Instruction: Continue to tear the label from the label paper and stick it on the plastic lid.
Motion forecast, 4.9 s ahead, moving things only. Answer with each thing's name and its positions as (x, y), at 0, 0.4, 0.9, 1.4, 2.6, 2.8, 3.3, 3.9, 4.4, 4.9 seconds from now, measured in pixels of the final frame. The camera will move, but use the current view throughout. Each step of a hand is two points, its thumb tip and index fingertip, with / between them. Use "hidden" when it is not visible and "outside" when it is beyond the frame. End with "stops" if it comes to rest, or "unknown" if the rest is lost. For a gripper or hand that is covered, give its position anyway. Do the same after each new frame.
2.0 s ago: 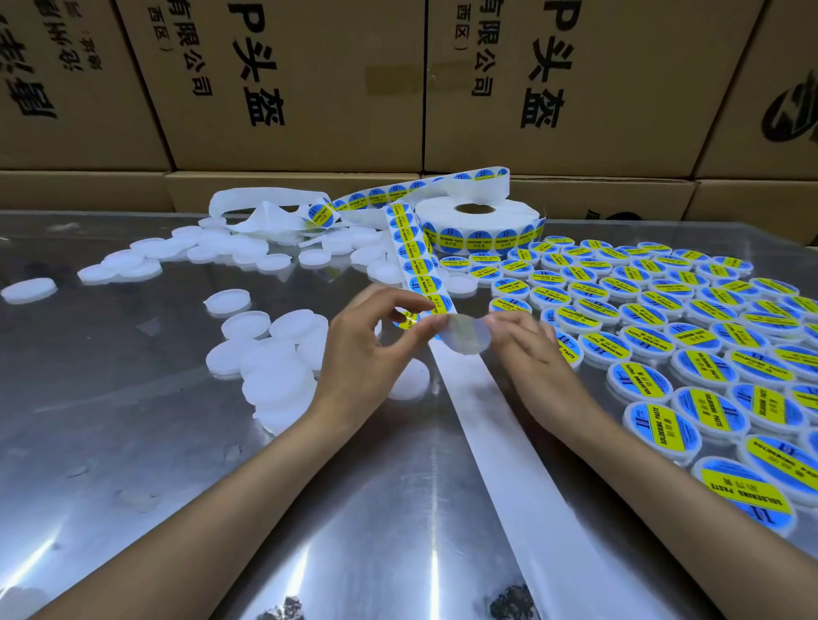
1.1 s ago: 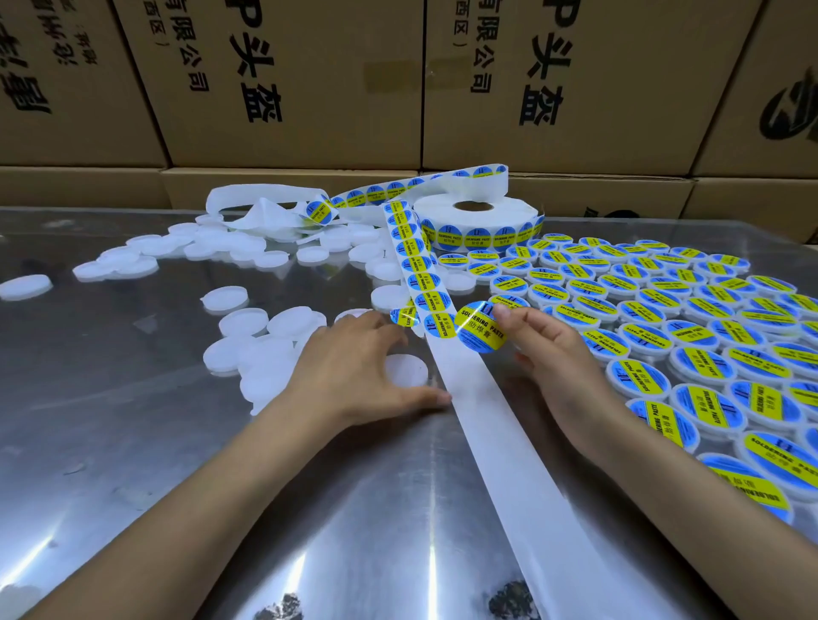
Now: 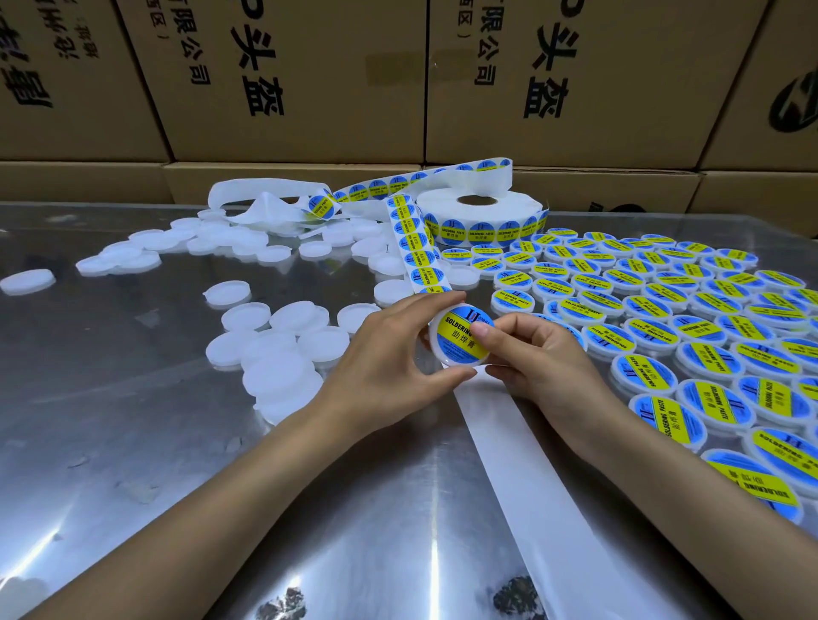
white plastic lid: (460, 336) (464, 334) (465, 329) (484, 340) (547, 299) (536, 307) stops
white plastic lid: (323, 345) (323, 345) (323, 345) (323, 345) (323, 345) (323, 345) (365, 343) (412, 341) (406, 384) (406, 384)
label backing paper strip: (477, 391) (477, 391) (477, 391) (477, 391) (477, 391) (477, 391) (477, 391) (471, 376) (472, 378) (466, 362)
round blue-yellow label: (464, 335) (467, 331) (467, 326) (485, 338) (549, 297) hidden hidden hidden hidden hidden
round blue-yellow label: hidden hidden hidden hidden (451, 321) (451, 321) (451, 321) (462, 353) (462, 354) (452, 321)
left hand: (475, 367)/(463, 295) (487, 365)/(467, 293) (486, 356)/(468, 287) (496, 373)/(484, 301) (443, 359)/(447, 358) (418, 350)/(414, 333) (381, 343)/(348, 360) (408, 308)/(396, 319) (458, 369)/(451, 340) (439, 310)/(432, 315)
right hand: (471, 326)/(481, 348) (468, 326)/(485, 340) (465, 325)/(480, 322) (446, 360)/(446, 341) (557, 291)/(545, 316) (560, 315)/(577, 303) (485, 363)/(475, 351) (471, 369)/(471, 317) (468, 370)/(461, 346) (471, 369)/(469, 302)

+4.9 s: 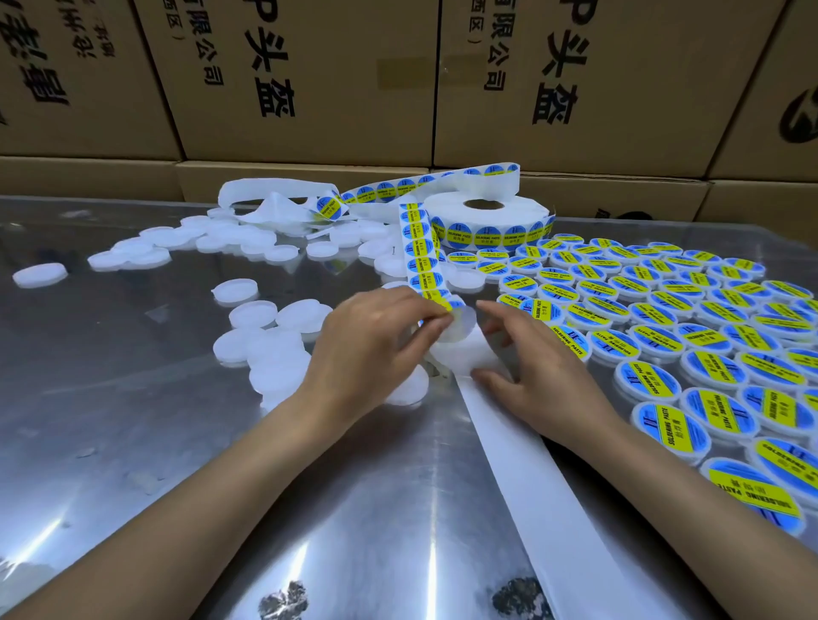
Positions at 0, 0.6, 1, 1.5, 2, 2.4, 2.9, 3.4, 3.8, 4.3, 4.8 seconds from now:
white plastic lid: (408, 385) (408, 385) (406, 379) (439, 343) (461, 343) (466, 345) (469, 340) (471, 331) (482, 337) (503, 351) (484, 332)
label backing paper strip: (470, 364) (487, 398) stops
round blue-yellow label: (458, 323) (459, 334) (485, 352) (470, 342) (466, 341) (469, 343) (471, 338) (475, 328) (484, 336) hidden hidden
left hand: (445, 312)/(437, 318) (473, 341)/(454, 311) (450, 402)/(397, 347) (460, 373)/(455, 303) (477, 374)/(466, 280) (490, 381)/(474, 279) (505, 371)/(469, 269) (494, 356)/(463, 278) (498, 370)/(479, 282) (521, 372)/(506, 297) (474, 367)/(506, 351)
right hand: (475, 372)/(475, 306) (467, 329)/(456, 376) (483, 320)/(492, 352) (476, 330)/(474, 342) (483, 332)/(477, 347) (481, 335)/(484, 352) (473, 326)/(485, 341) (471, 323)/(481, 313) (448, 344)/(446, 337) (510, 292)/(464, 324) (500, 308)/(463, 339)

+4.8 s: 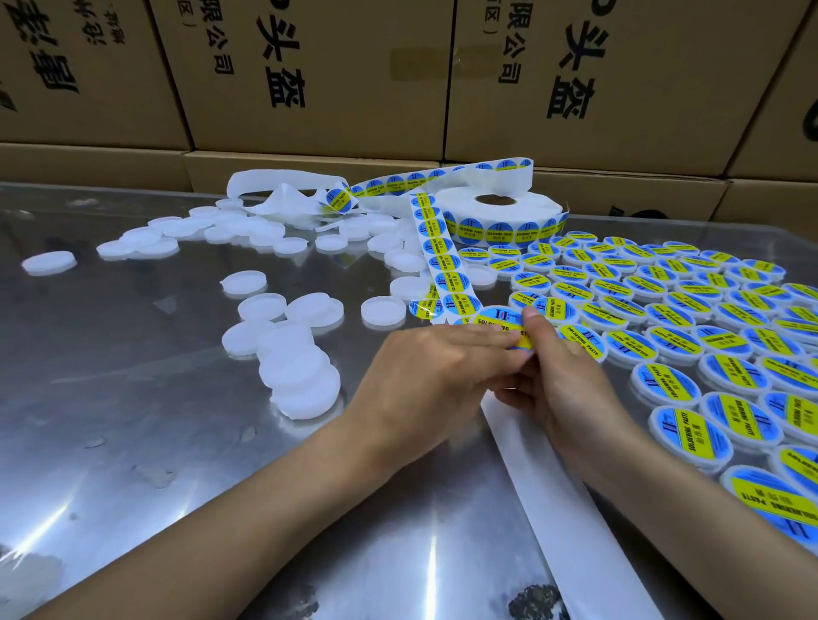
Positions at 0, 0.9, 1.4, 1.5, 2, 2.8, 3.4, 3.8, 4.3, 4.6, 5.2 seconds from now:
white plastic lid: (502, 330) (558, 313) (562, 324) stops
white plastic lid: (383, 311) (383, 311) (383, 311) (383, 311) (383, 311) (383, 311) (383, 311) (433, 359) (455, 334) (471, 339) (475, 343)
label backing paper strip: (511, 415) (511, 415) (511, 415) (484, 367) (476, 383) (499, 384) (510, 386) stops
round blue-yellow label: hidden (473, 332) (473, 332) (473, 332) (470, 351) (508, 329) (507, 312) (488, 332) (488, 317) (479, 338) (479, 341)
left hand: (490, 366)/(523, 350) (435, 334)/(413, 333) (431, 320)/(427, 325) (452, 335)/(445, 316) (483, 373)/(463, 345) (503, 417)/(492, 337) (470, 374)/(439, 316) (461, 379)/(427, 339) (477, 365)/(461, 300) (498, 371)/(473, 303) (505, 373)/(477, 306)
right hand: (516, 306)/(479, 337) (574, 330)/(563, 313) (515, 347)/(497, 339) (502, 361)/(485, 351) (489, 370)/(475, 345) (525, 309)/(519, 317) (516, 316)/(518, 314) (497, 335)/(500, 316) (509, 326)/(493, 330) (497, 337)/(490, 346) (491, 337)/(493, 350)

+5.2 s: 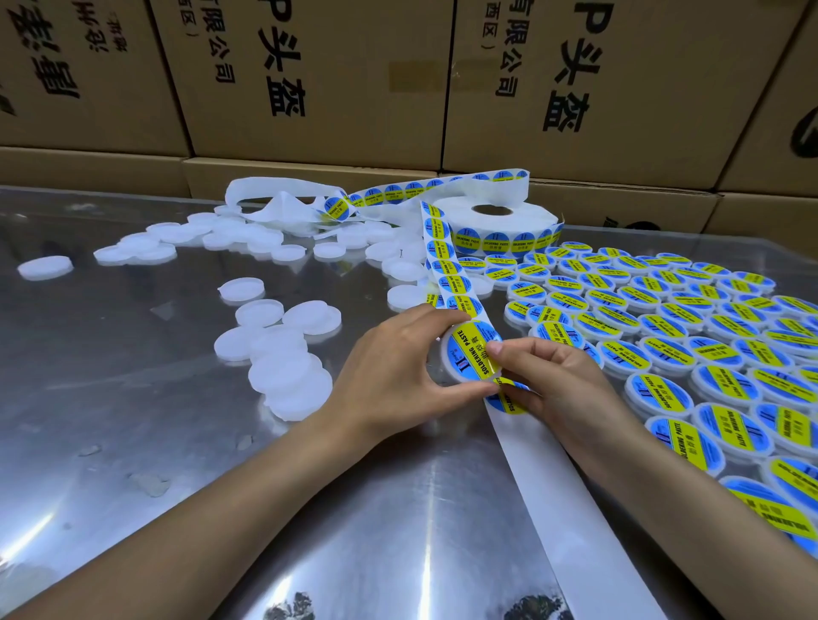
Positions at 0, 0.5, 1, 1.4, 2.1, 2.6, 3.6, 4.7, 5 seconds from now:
white plastic lid: (472, 353) (472, 350) (503, 366) (506, 373) (544, 320) (546, 335) stops
white plastic lid: hidden hidden hidden hidden hidden (362, 355) (404, 348) (446, 404) (446, 404)
white plastic lid: (281, 371) (281, 371) (281, 371) (281, 371) (256, 376) (239, 383) stops
label backing paper strip: (507, 404) (507, 404) (507, 404) (507, 404) (507, 404) (507, 404) (505, 387) (505, 380) (502, 374)
round blue-yellow label: (476, 350) (474, 349) (503, 364) (506, 372) hidden hidden hidden hidden hidden
round blue-yellow label: (507, 398) (507, 398) (507, 398) (507, 398) (507, 398) (507, 398) (503, 379) (501, 374) (490, 365)
left hand: (501, 382)/(474, 315) (501, 376)/(472, 320) (527, 403)/(498, 334) (547, 413)/(513, 336) (445, 402)/(399, 330) (470, 392)/(453, 343) (402, 306)/(406, 325) (476, 373)/(462, 339) (476, 347)/(474, 347)
right hand: (488, 347)/(490, 360) (477, 345)/(489, 342) (453, 385)/(468, 379) (515, 304)/(492, 373) (550, 308)/(553, 339) (535, 341)/(543, 327) (480, 397)/(483, 367) (489, 385)/(481, 361) (487, 384)/(481, 352)

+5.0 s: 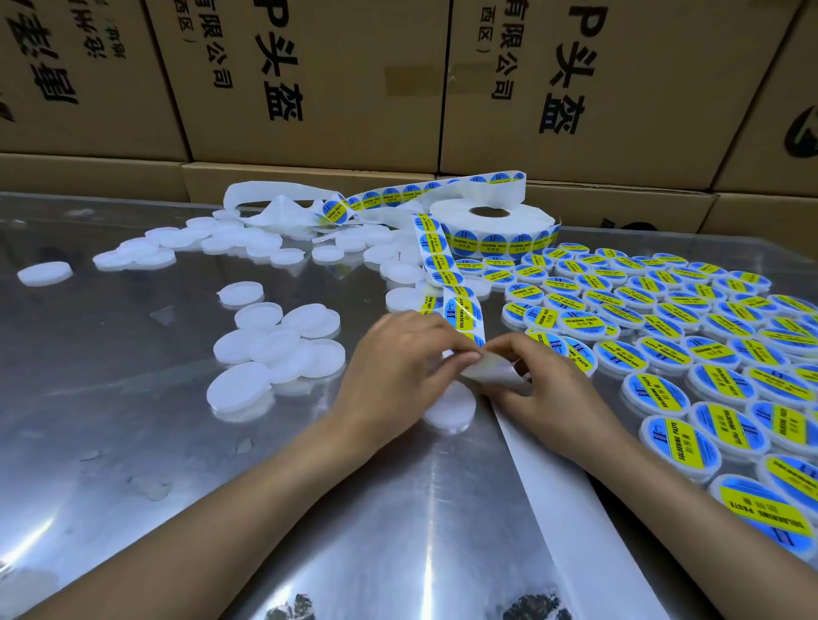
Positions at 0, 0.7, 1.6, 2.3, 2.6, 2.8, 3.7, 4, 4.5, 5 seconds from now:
white plastic lid: (449, 405) (449, 405) (434, 393) (462, 366) (465, 370) (467, 371) (474, 380) (491, 376) (492, 370) (501, 360)
label backing paper strip: (500, 376) (498, 405) stops
round blue-yellow label: (487, 367) (501, 353) (490, 343) (468, 363) (469, 367) (470, 367) (475, 377) (493, 371) (493, 368) hidden
left hand: (474, 349)/(472, 349) (473, 334)/(462, 324) (452, 423)/(439, 369) (479, 397)/(475, 332) (486, 404)/(474, 335) (489, 404)/(477, 334) (501, 408)/(482, 343) (517, 424)/(495, 344) (518, 383)/(501, 344) (451, 327)/(458, 356)
right hand: (485, 385)/(480, 354) (516, 314)/(472, 372) (507, 336)/(490, 343) (488, 357)/(480, 366) (485, 359)/(480, 369) (485, 359)/(479, 371) (480, 349)/(491, 303) (448, 388)/(460, 393) (504, 313)/(464, 396) (499, 308)/(502, 387)

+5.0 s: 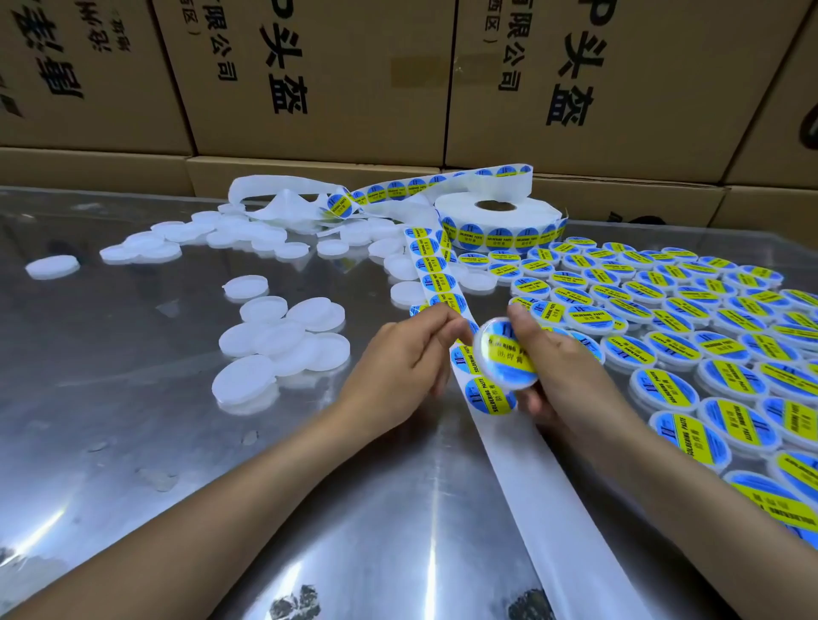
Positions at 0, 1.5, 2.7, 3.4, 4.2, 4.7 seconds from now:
white plastic lid: (507, 353) (590, 318) stops
white plastic lid: (384, 356) (384, 356) hidden (397, 353) (465, 346) (470, 350)
white plastic lid: (244, 380) (244, 380) (244, 380) (232, 383) (225, 386) (225, 386)
label backing paper strip: (492, 400) (498, 385) (498, 395) stops
round blue-yellow label: (491, 396) (481, 365) (493, 343) (493, 332) (470, 345) (473, 349)
left hand: (457, 320)/(464, 349) (486, 376)/(487, 377) (470, 316)/(465, 324) (425, 358)/(378, 338) (491, 379)/(464, 315) (499, 384)/(469, 319)
right hand: (506, 301)/(508, 381) (473, 394)/(471, 353) (489, 333)/(464, 366) (497, 332)/(495, 339) (492, 343)/(492, 363) (484, 341)/(497, 365)

